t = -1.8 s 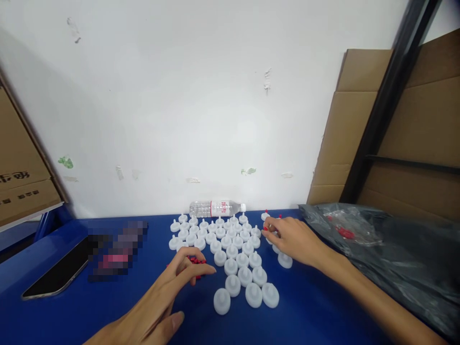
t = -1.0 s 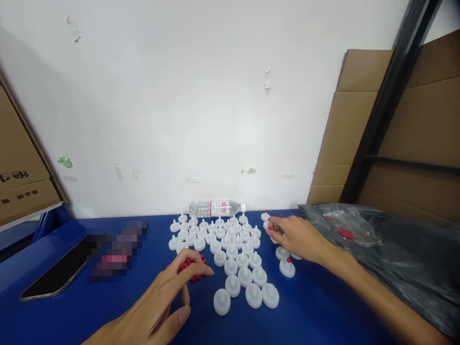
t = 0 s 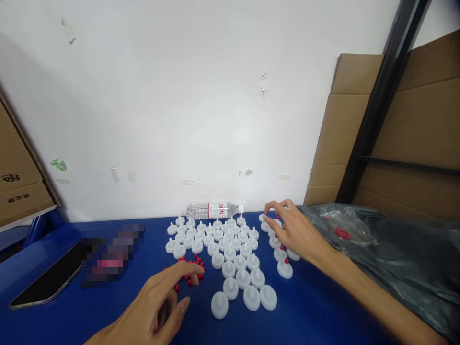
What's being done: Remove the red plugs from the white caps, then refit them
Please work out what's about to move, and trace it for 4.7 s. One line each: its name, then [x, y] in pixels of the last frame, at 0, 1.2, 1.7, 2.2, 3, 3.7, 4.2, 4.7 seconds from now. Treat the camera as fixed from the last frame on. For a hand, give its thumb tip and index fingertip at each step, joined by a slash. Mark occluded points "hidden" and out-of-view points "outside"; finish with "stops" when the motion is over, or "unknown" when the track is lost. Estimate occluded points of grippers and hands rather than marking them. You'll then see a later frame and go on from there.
white nozzle cap: [254, 233] [251, 234] [220, 288] [214, 301] [291, 209] hidden hidden [286, 225]
white nozzle cap: [252, 243] [252, 243] [252, 243] [252, 243] [252, 243] [252, 243] [253, 235] [227, 288]
small red plug: hidden hidden [206, 286] [202, 299] hidden hidden hidden [288, 219]
left hand: [186, 293]/[199, 275] [197, 287]/[206, 284] [198, 291]/[216, 284] [199, 297]/[204, 314] [194, 282]/[201, 279] [192, 281]/[199, 282] [193, 280]/[203, 270] [192, 282]/[205, 271]
right hand: [268, 216]/[264, 213] [251, 237]/[243, 227] [220, 302]/[206, 285] [216, 316]/[212, 309] [287, 208]/[286, 207] [276, 212]/[274, 216] [256, 236]/[252, 240] [228, 295]/[205, 278]

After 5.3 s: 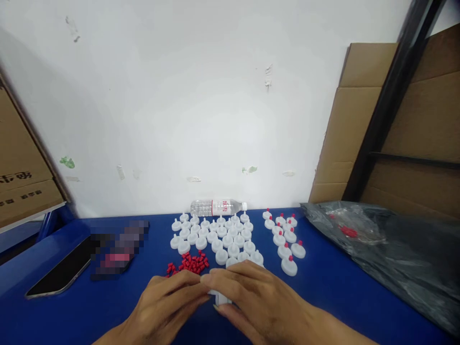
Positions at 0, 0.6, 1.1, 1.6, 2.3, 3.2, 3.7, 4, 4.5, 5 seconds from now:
white nozzle cap: [221, 295] [218, 298] [272, 218] [287, 227] [305, 239] stops
white nozzle cap: [247, 234] [247, 234] [247, 234] [247, 234] [247, 234] [247, 234] [247, 234] [247, 234] [249, 247] [219, 278]
small red plug: [203, 282] [203, 296] [259, 211] [280, 220] [307, 232] stops
left hand: [198, 293]/[211, 286] [200, 293]/[210, 306] [200, 272]/[210, 264] [203, 277]/[215, 265] [204, 282]/[211, 285] [198, 281]/[214, 281] [201, 282]/[211, 286] [202, 284]/[211, 288] [199, 276]/[206, 274] [202, 281]/[210, 277]
right hand: [225, 306]/[205, 279] [228, 297]/[204, 306] [269, 225]/[257, 221] [290, 216]/[305, 236] [255, 235]/[250, 223] [255, 236]/[252, 230] [254, 238]/[250, 229] [254, 240]/[252, 229] [244, 252]/[244, 246] [233, 283]/[212, 278]

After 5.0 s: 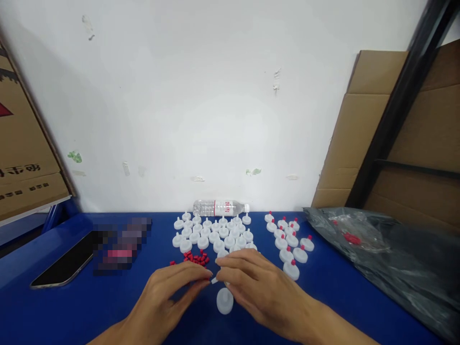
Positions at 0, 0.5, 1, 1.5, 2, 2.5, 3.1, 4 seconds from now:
white nozzle cap: [222, 278] [220, 282] [220, 286] [219, 301] [279, 231] [305, 215] [302, 232] hidden
small red plug: hidden hidden [208, 282] [205, 292] hidden hidden hidden hidden
left hand: [206, 280]/[213, 276] [204, 281]/[214, 280] [207, 285]/[215, 277] [204, 296]/[201, 318] [201, 274]/[213, 262] [207, 281]/[219, 272] [207, 281]/[221, 273] [209, 294]/[222, 297]
right hand: [236, 283]/[216, 277] [233, 286]/[216, 283] [227, 297]/[213, 287] [225, 309]/[212, 316] [268, 233]/[255, 232] [306, 210]/[299, 208] [303, 222]/[302, 224] [248, 212]/[256, 225]

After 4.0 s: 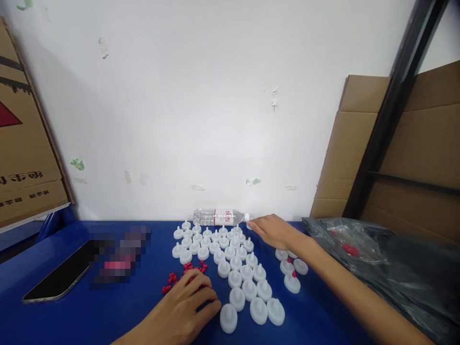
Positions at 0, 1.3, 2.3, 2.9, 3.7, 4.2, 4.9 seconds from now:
white nozzle cap: [251, 225] [227, 289] [227, 298] [247, 275] [306, 265] [302, 263] [302, 263]
small red plug: hidden hidden [212, 296] [233, 278] hidden hidden hidden
left hand: [212, 308]/[225, 311] [201, 295]/[220, 284] [205, 300]/[215, 303] [209, 302]/[222, 297] [201, 283]/[206, 278] [197, 284]/[206, 284] [200, 286]/[206, 294]
right hand: [249, 222]/[257, 236] [235, 296]/[223, 295] [232, 308]/[222, 312] [245, 273]/[233, 270] [322, 277]/[313, 275] [320, 272]/[301, 261] [289, 322]/[279, 314]

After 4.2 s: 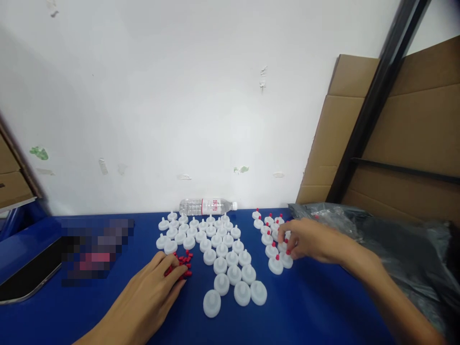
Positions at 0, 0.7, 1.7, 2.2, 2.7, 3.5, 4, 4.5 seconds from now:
white nozzle cap: [259, 292] [258, 294] [219, 282] [210, 297] [211, 301] [259, 236] [285, 224] [281, 225]
small red plug: hidden hidden hidden [196, 295] [218, 267] [243, 236] [284, 213] [281, 216]
left hand: [179, 274]/[189, 273] [182, 276]/[188, 283] [183, 293]/[195, 282] [186, 305]/[200, 294] [190, 303]/[204, 291] [177, 299]/[196, 289] [179, 298]/[197, 292] [179, 299]/[198, 295]
right hand: [300, 255]/[284, 245] [268, 304]/[259, 297] [208, 306]/[208, 279] [196, 312]/[202, 287] [206, 300]/[194, 304] [247, 238]/[248, 238] [284, 215]/[284, 218] [278, 218]/[278, 221]

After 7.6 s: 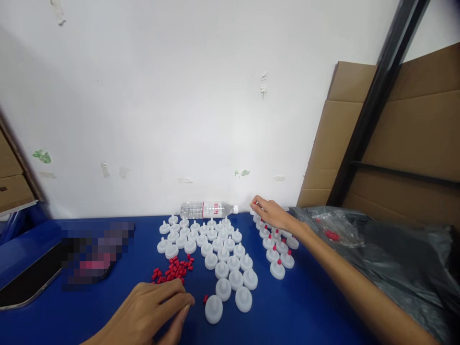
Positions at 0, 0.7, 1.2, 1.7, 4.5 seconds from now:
white cap with red plug: [254, 211] [275, 205] [274, 214] [300, 235] [276, 235]
left hand: [181, 305]/[200, 302] [183, 304]/[201, 305] [183, 306]/[199, 303] [180, 303]/[197, 300] [176, 293]/[180, 295]
right hand: [252, 205]/[253, 210] [271, 201]/[273, 202] [271, 207]/[274, 209] [293, 229]/[297, 230] unknown

